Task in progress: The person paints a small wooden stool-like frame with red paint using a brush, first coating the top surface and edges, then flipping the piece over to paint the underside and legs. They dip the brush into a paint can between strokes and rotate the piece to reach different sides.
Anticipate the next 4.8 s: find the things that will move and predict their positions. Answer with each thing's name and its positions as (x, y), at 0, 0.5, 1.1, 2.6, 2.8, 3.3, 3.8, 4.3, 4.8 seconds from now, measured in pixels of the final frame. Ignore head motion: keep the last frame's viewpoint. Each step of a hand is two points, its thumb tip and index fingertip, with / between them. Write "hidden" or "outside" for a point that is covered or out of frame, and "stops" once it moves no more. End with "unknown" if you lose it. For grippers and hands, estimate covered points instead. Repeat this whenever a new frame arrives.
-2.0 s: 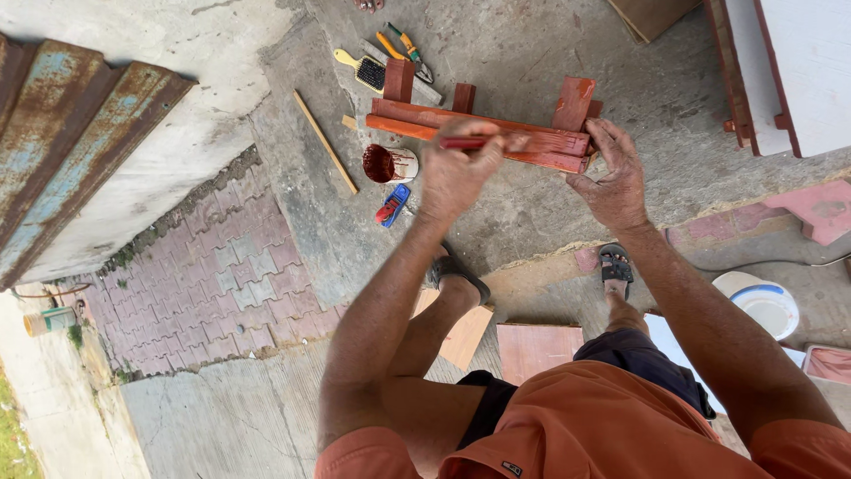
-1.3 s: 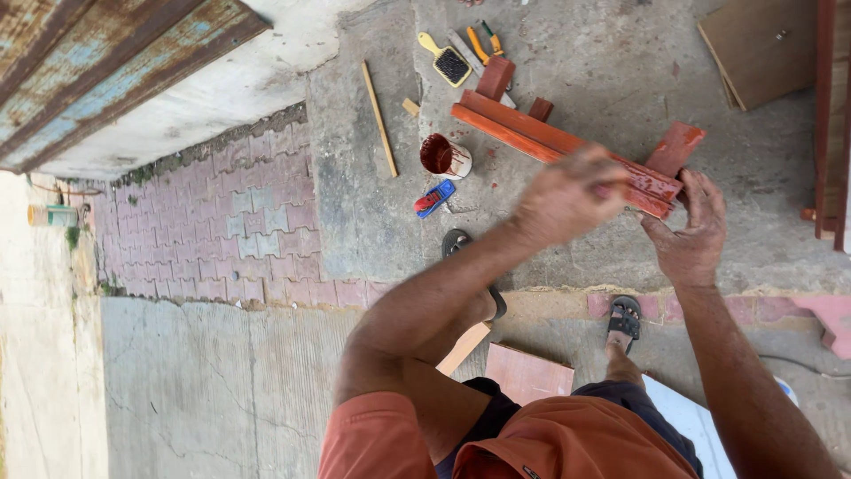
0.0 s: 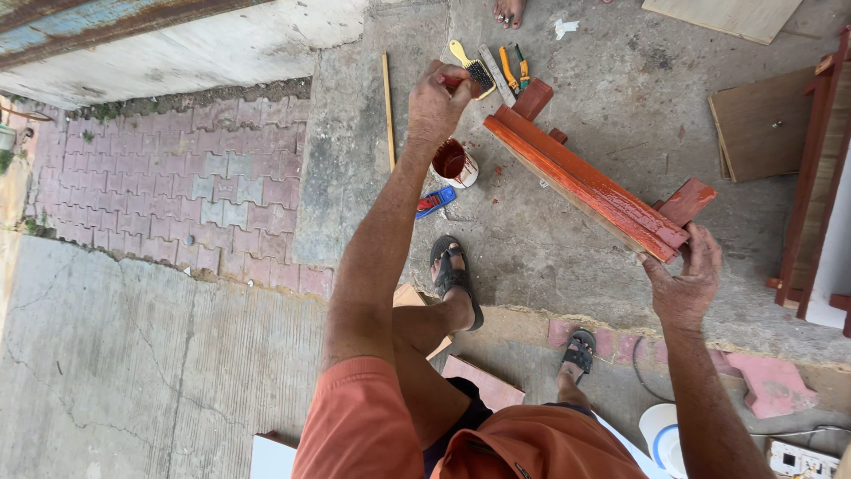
small wooden stool with red edges: (590, 184) (583, 180) (577, 180) (570, 182) (574, 182) (571, 120) (624, 209) (615, 210) (617, 203)
red-handled paintbrush: (459, 82) (476, 106) (646, 306) (519, 258) (507, 255) (463, 244) (439, 264) (434, 259) (458, 248)
left hand: (484, 77)/(482, 75) (491, 106)/(487, 103) (648, 306)/(656, 293) (528, 282)/(525, 272) (499, 270)/(495, 257) (462, 262)/(452, 251) (450, 284)/(432, 274) (438, 278)/(424, 269) (460, 268)/(448, 256)
right hand: (641, 257)/(688, 223) (647, 254)/(691, 220) (631, 250)/(681, 218) (620, 256)/(660, 222) (627, 254)/(661, 227) (601, 130)/(634, 97) (591, 184)/(624, 142) (560, 186)/(587, 147) (619, 224)/(683, 160)

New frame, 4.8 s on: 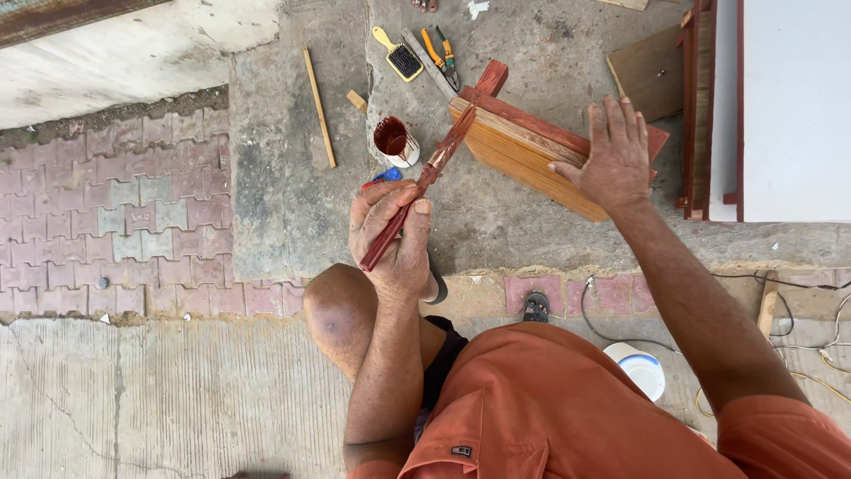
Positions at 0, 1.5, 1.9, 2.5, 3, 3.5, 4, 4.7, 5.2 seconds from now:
small wooden stool with red edges: (548, 150) (565, 165) (566, 162) (564, 165) (555, 165) (552, 161) stops
red-handled paintbrush: (422, 185) (397, 145) (375, 146) (358, 134) (465, 167) (444, 152) (420, 136) (442, 152) (478, 169)
left hand: (427, 205)/(414, 194) (404, 143)/(400, 138) (371, 138)/(368, 138) (336, 143)/(343, 138) (457, 178)/(456, 170) (443, 169)/(444, 159) (429, 151)/(426, 141) (447, 166)/(444, 160) (472, 186)/(471, 176)
right hand: (553, 170)/(596, 104) (671, 180)/(681, 161) (658, 172)/(670, 160) (665, 178)/(692, 164) (652, 174)/(685, 158) (650, 172)/(687, 159) (647, 173)/(683, 161) (648, 169)/(687, 159) (651, 166)/(686, 156)

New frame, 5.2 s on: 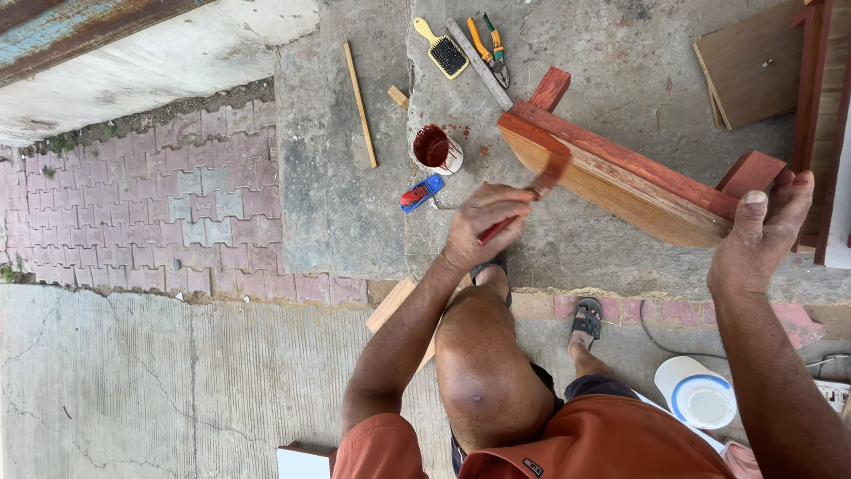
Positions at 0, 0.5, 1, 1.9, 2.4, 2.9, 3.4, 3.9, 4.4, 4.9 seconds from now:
small wooden stool with red edges: (620, 173) (618, 171) (614, 170) (615, 167) (613, 169) (606, 166) (604, 163) (602, 163) (608, 166) (611, 164)
red-handled paintbrush: (528, 196) (567, 209) (555, 196) (531, 195) (533, 185) (538, 184) (613, 240) (636, 243) (607, 229) (617, 236)
left hand: (520, 213)/(519, 204) (545, 219)/(548, 209) (553, 211)/(560, 201) (527, 210)/(528, 199) (536, 203)/(538, 195) (537, 200)/(541, 184) (598, 256)/(608, 245) (615, 258)/(626, 247) (604, 244)/(612, 231) (631, 265)/(639, 252)
right hand: (752, 196)/(801, 177) (754, 184)/(800, 167) (743, 181)/(791, 161) (738, 181)/(787, 160) (741, 181)/(782, 160) (732, 174)/(773, 156) (732, 173)/(776, 154) (742, 178)/(770, 156) (757, 184)/(769, 156) (806, 205)/(775, 152)

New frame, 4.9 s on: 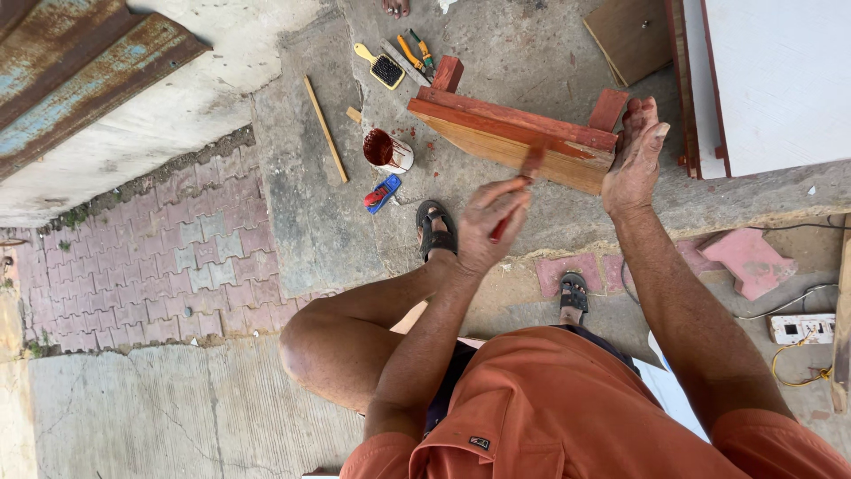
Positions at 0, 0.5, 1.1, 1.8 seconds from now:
red-handled paintbrush: (519, 189) (515, 189) (553, 211) (574, 217)
left hand: (537, 212)/(538, 199) (539, 215)/(539, 201) (544, 232)/(546, 217) (573, 241)/(579, 228)
right hand: (668, 133)/(649, 97) (671, 133)/(647, 100) (674, 132)/(649, 98) (693, 142)/(659, 102)

